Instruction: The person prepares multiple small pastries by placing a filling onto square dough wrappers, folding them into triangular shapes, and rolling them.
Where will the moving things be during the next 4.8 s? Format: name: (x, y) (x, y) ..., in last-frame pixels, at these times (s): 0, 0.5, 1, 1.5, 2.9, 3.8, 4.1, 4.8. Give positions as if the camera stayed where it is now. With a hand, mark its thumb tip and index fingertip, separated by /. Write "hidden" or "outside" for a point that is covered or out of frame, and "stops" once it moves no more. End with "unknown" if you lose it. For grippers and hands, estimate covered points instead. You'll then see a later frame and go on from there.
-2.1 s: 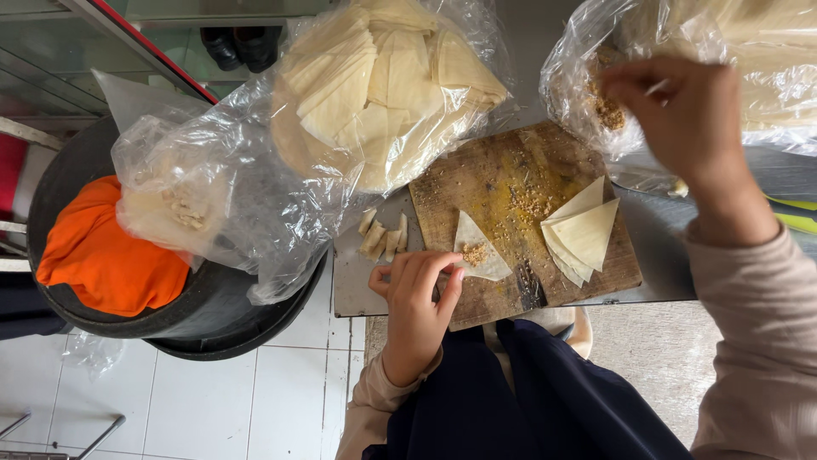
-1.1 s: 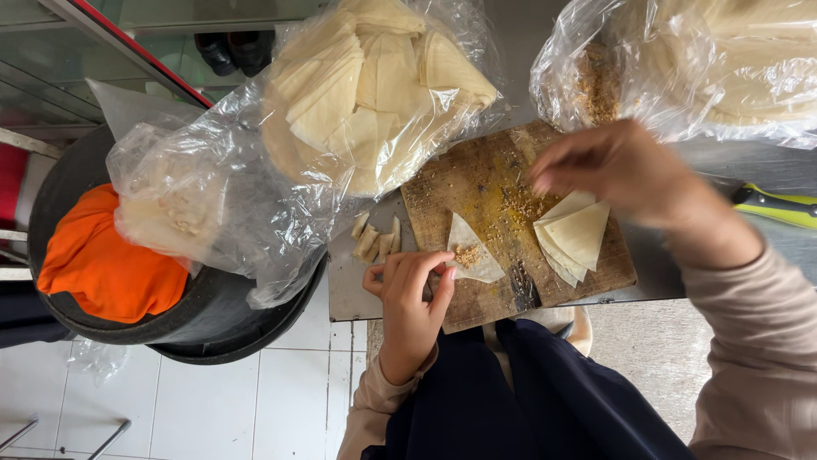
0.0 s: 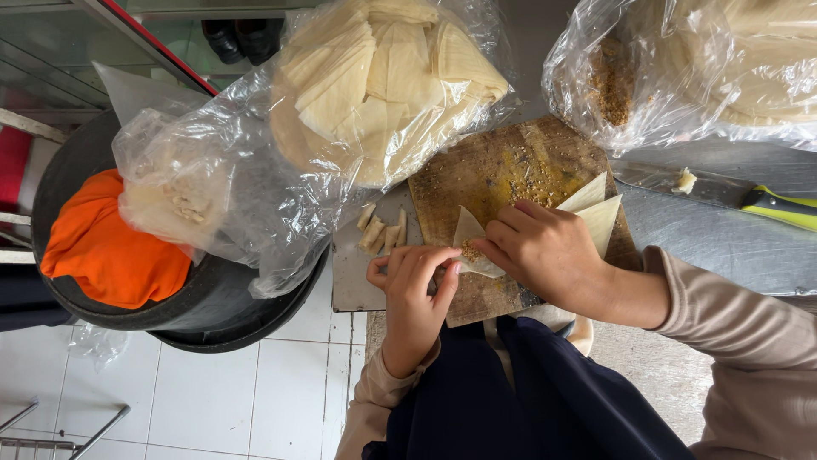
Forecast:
triangular dough wrapper: (474, 248) (474, 248) (473, 250) (470, 249) (461, 253) (460, 253) (456, 258) (456, 251)
left hand: (460, 264)/(456, 255) (461, 268)/(453, 249) (462, 267)/(461, 252) (473, 274)/(458, 239) (456, 258)/(455, 245) (476, 283)/(468, 279) (456, 291)/(439, 276) (462, 276)/(444, 257)
right hand: (481, 244)/(502, 241) (484, 246)/(477, 227) (499, 278)/(508, 254) (500, 266)/(502, 255) (491, 280)/(489, 266) (497, 279)/(493, 269) (486, 291)/(475, 273) (482, 289)/(475, 268)

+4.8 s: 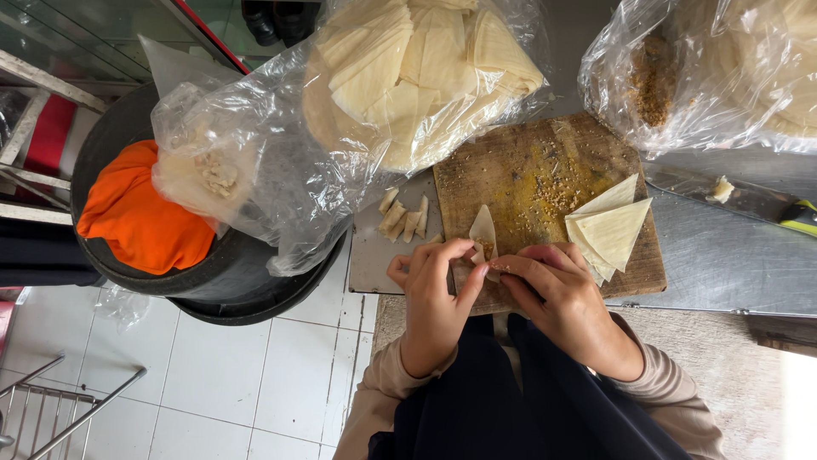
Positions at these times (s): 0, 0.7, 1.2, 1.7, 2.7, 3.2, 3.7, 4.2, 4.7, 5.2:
triangular dough wrapper: (483, 240) (486, 239) (489, 241) (490, 240) (488, 231) (485, 226) (487, 225) stops
left hand: (487, 267)/(470, 246) (487, 272)/(482, 262) (486, 286)/(489, 261) (482, 256)/(481, 234) (489, 248)/(481, 243) (482, 242)/(476, 235) (486, 243)/(480, 234) (483, 235)/(478, 229) (485, 231)/(480, 225) (482, 225)/(481, 218)
right hand: (506, 282)/(501, 260) (506, 292)/(501, 261) (500, 279)/(499, 259) (505, 250)/(511, 234) (502, 250)/(503, 237) (498, 245)/(498, 231) (496, 241)/(497, 227) (498, 241)/(495, 223) (499, 234)/(500, 218) (501, 230)/(501, 216)

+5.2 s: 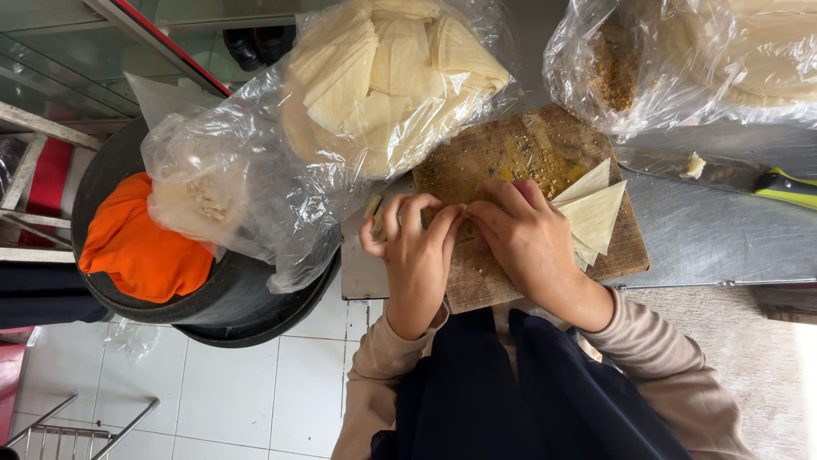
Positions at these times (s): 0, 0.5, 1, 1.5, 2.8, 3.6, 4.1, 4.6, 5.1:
triangular dough wrapper: (463, 211) (467, 204) (459, 207) (456, 204) (439, 235) (433, 246) (429, 253) hidden hidden
triangular dough wrapper: (596, 216) (596, 216) (596, 216) (596, 216) (596, 216) (596, 216) (577, 221) (478, 250) (493, 248)
left hand: (459, 217)/(457, 210) (457, 210)/(457, 204) (456, 215)/(454, 208) (452, 215)/(454, 201) (433, 248)/(427, 236) (467, 259)/(455, 262) (550, 240)/(551, 213) (451, 242)/(457, 227) (492, 292)/(486, 276)
right hand: (477, 220)/(475, 206) (496, 205)/(492, 181) (653, 213)/(656, 202) (648, 219)/(650, 208) (609, 268)/(589, 268) (689, 225)/(690, 219) (625, 238)/(629, 229) (527, 259)/(507, 258) (679, 105)/(675, 107)

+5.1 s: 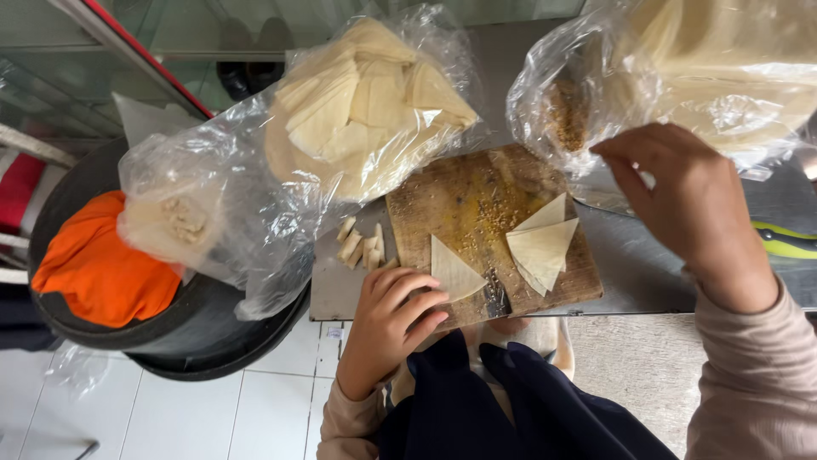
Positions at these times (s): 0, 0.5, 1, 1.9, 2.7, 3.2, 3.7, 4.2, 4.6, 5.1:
left hand: (448, 314)/(443, 299) (446, 305)/(441, 287) (445, 302)/(440, 285) (443, 300)/(439, 284) (444, 319)/(439, 290) (439, 314)/(437, 293) (438, 310)/(438, 292) (440, 308)/(438, 287) (434, 300)/(439, 287) (434, 302)/(434, 287)
right hand: (610, 149)/(607, 151) (678, 203)/(659, 197) (700, 215)/(680, 200) (694, 232)/(672, 216) (483, 247)/(436, 244) (491, 241)/(425, 248) (487, 237)/(428, 231) (593, 97)/(571, 96) (575, 120)/(586, 122) (574, 124)/(589, 123)

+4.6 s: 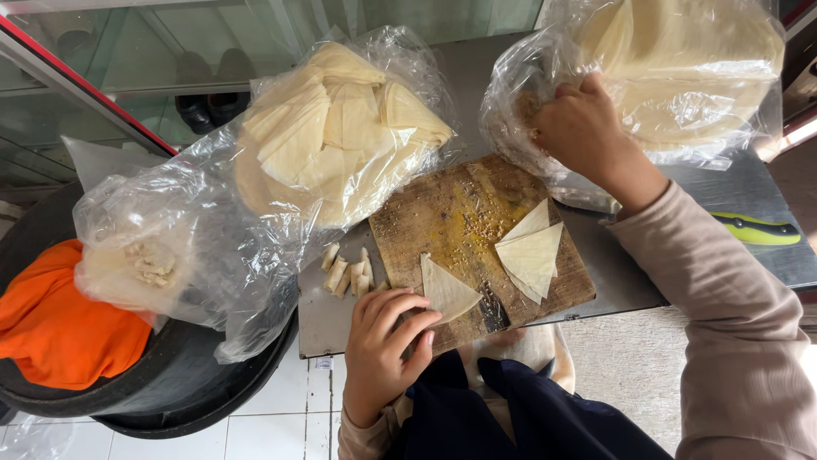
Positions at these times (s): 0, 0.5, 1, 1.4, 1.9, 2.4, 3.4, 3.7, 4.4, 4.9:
right hand: (547, 134)/(557, 135) (546, 138)/(560, 136) (535, 126)/(535, 118) (443, 289)/(439, 285) (450, 297)/(438, 289) (469, 289)/(442, 282) (470, 317)/(458, 300) (480, 317)/(455, 309) (460, 332)/(448, 313) (465, 327)/(448, 313)

